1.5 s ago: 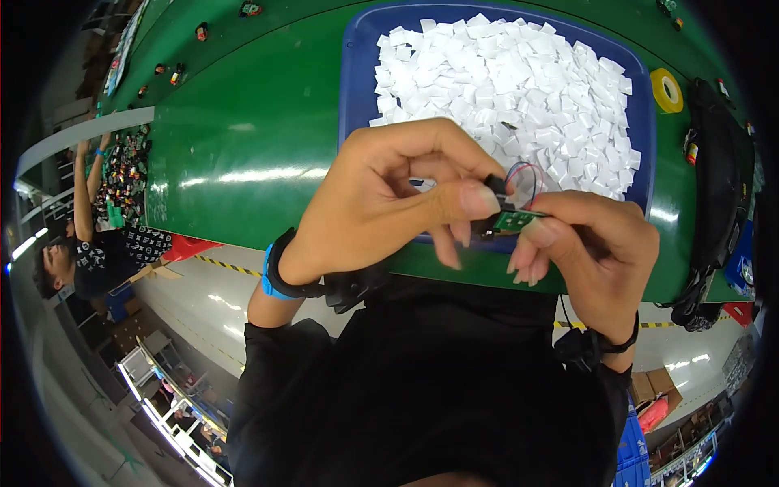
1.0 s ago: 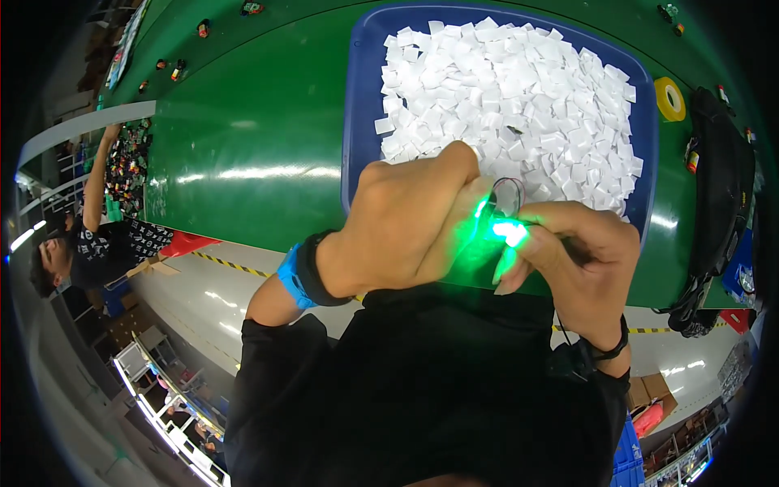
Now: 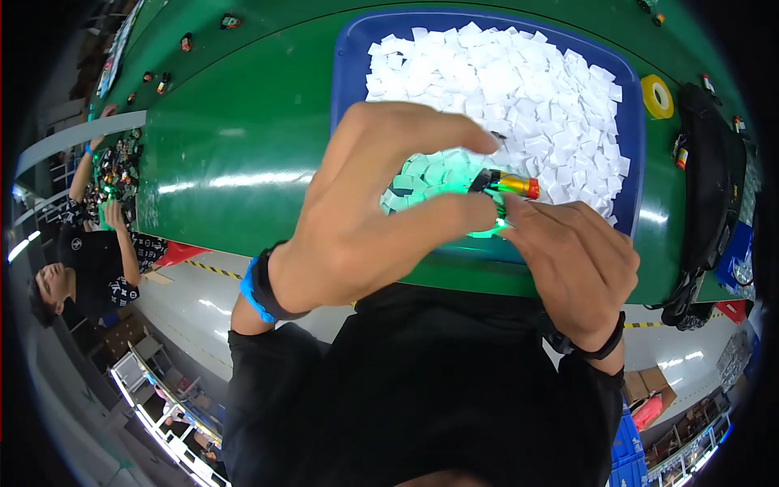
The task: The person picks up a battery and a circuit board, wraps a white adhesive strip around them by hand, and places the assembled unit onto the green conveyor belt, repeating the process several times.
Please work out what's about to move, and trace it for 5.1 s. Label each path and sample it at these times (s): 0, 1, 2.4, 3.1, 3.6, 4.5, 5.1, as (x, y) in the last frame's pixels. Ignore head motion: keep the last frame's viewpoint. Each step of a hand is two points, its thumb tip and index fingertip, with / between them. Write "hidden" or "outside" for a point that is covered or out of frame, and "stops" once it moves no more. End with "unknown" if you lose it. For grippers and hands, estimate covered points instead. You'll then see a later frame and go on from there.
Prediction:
battery and circuit board unit: (502, 192) (500, 178) (499, 178) (486, 196) (472, 201) (469, 211) (504, 207)
left hand: (476, 226)/(482, 191) (476, 215)/(475, 178) (455, 183)/(459, 171) (438, 147)/(478, 141) (468, 225)/(485, 183) (455, 245)/(455, 179) (476, 224)/(487, 177)
right hand: (513, 230)/(523, 206) (512, 210)/(523, 185) (498, 197)/(512, 161) (498, 231)/(512, 217) (505, 226)/(512, 229) (481, 241)/(504, 205) (501, 225)/(493, 185)

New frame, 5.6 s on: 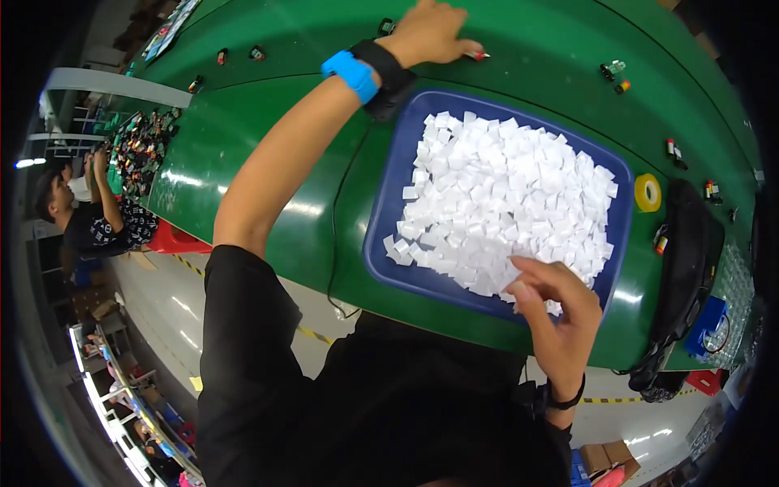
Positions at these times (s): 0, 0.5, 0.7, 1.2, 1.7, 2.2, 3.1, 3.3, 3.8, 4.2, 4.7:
battery and circuit board unit: (475, 54) (393, 37) stops
battery and circuit board unit: (443, 79) (448, 97) (490, 202) (503, 271) (506, 251) (511, 266) (500, 263) (500, 255) (486, 261) (487, 259) (515, 264)
left hand: (474, 40)/(457, 29) (434, 101)/(444, 64) (466, 209)/(487, 185) (471, 280)/(482, 250) (481, 267)/(485, 252) (483, 264)/(486, 262) (484, 284)/(508, 249) (480, 277)/(494, 243) (467, 277)/(483, 235) (468, 277)/(485, 232) (488, 272)/(514, 244)
right hand: (518, 286)/(517, 259) (517, 275)/(518, 254) (525, 255)/(542, 233) (514, 304)/(521, 294) (564, 246)/(576, 227) (509, 284)/(526, 255) (514, 282)/(517, 270) (511, 271)/(518, 259) (481, 294)/(505, 264) (480, 295)/(507, 261) (515, 284)/(513, 262)

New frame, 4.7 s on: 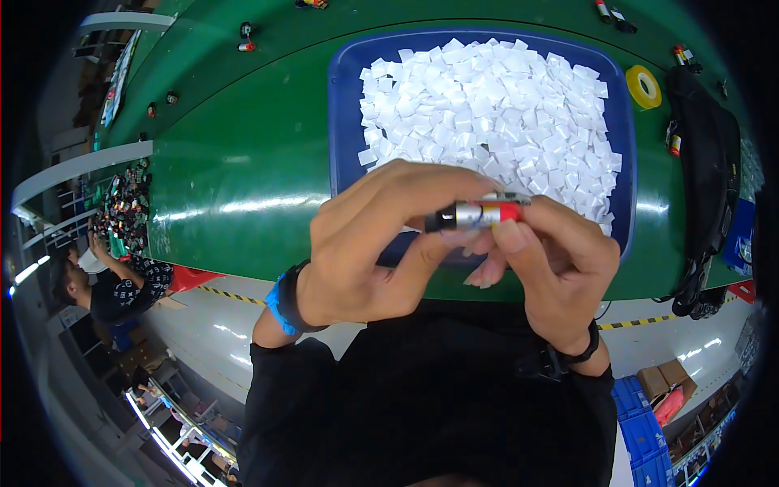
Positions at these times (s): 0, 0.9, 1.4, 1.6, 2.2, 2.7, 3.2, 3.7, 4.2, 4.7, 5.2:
battery and circuit board unit: (477, 213) outside (303, 2) stops
battery and circuit board unit: (246, 38) (246, 38) (233, 60) (284, 59) (456, 218) (474, 209) (453, 219) (470, 255) (496, 190) (496, 195) (485, 192)
left hand: (458, 227)/(475, 185) outside (239, 49)/(230, 39) (292, 53)/(286, 38) (473, 152)/(473, 171) (459, 176)/(442, 182) (446, 151)/(440, 171) (471, 193)/(456, 199) (480, 224)/(475, 186) (475, 231)/(472, 199) (465, 207)/(464, 188)
right hand: (495, 235)/(488, 207) (525, 194)/(544, 152) (545, 199)/(551, 168) (507, 209)/(518, 174) (489, 208)/(498, 191) (508, 185)/(514, 185) (488, 209)/(474, 201) (490, 252)/(485, 242) (511, 232)/(517, 195) (513, 225)/(520, 209) (521, 194)/(530, 162)

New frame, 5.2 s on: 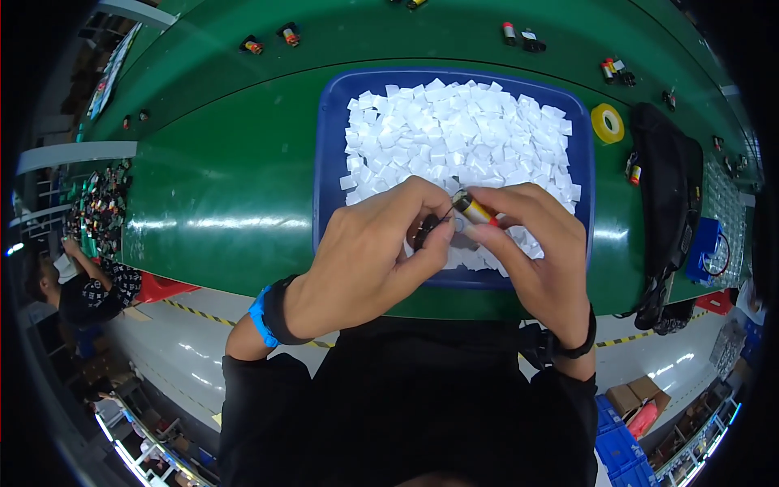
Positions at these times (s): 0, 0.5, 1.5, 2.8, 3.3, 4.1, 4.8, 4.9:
battery and circuit board unit: (455, 219) (475, 235) (447, 257) (381, 139) (304, 37) (294, 30) (272, 16) (272, 16)
battery and circuit board unit: (409, 2) (409, 2) (409, 2) (409, 2) (409, 2) (409, 2) (469, 175) (466, 191)
left hand: (436, 233)/(435, 216) (427, 232)/(442, 228) (449, 277)/(475, 243) (387, 157)/(394, 142) (313, 34)/(312, 43) (337, 7)/outside (437, 189)/(453, 171) (435, 211)/(452, 210)
right hand: (486, 222)/(494, 195) (478, 255)/(492, 227) (487, 270)/(491, 268) (489, 294)/(504, 204) unknown

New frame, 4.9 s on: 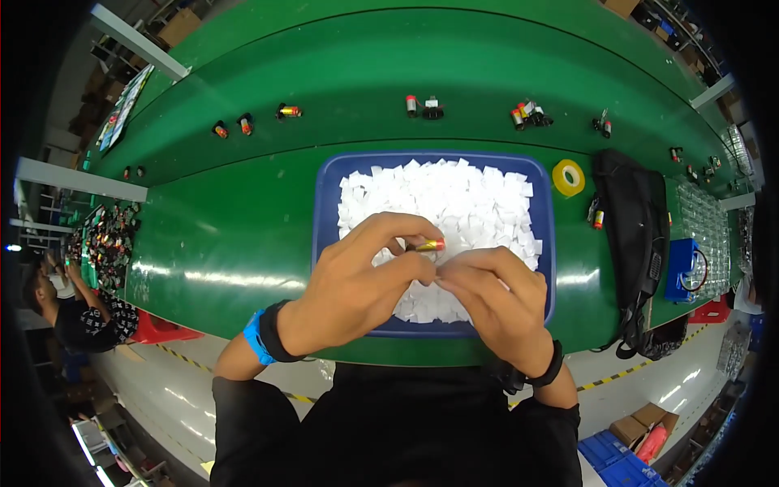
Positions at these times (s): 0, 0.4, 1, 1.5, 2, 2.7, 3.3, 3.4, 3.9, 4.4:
battery and circuit board unit: (425, 254) (405, 263) (392, 290) (385, 269) (420, 298) (424, 303) (426, 300) (425, 292) (435, 307) (432, 305)
left hand: (411, 270)/(421, 269) (381, 276)/(393, 274) (378, 309)/(378, 310) (365, 290)/(371, 291) (406, 316)/(419, 317) (415, 336)/(423, 305) (412, 315)/(410, 301) (413, 307)/(410, 293) (408, 310)/(414, 295) (416, 307)/(432, 286)
right hand: (447, 285)/(451, 258) (505, 371)/(596, 203) (622, 354)/(732, 327) unknown

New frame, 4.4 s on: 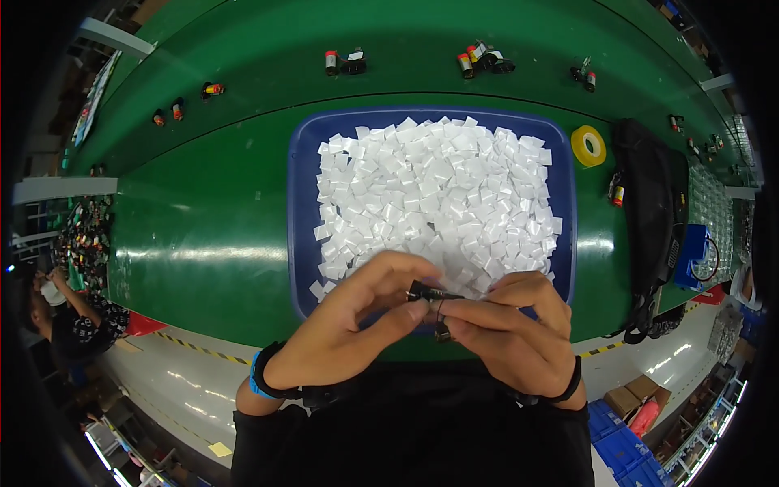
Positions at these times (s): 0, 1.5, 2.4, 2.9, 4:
battery and circuit board unit: (436, 307) (426, 324) (431, 311) (410, 326) (211, 101)
battery and circuit board unit: (344, 62) (344, 62) (344, 62) (344, 62) (286, 68)
left hand: (417, 311)/(436, 284) (421, 343)/(415, 299) (386, 314)/(418, 289) (400, 331)/(413, 299) (289, 61)/(278, 49)
right hand: (454, 330)/(462, 323) (432, 331)/(450, 299) (437, 314)/(454, 291) (417, 340)/(429, 305) (425, 339)/(426, 307)

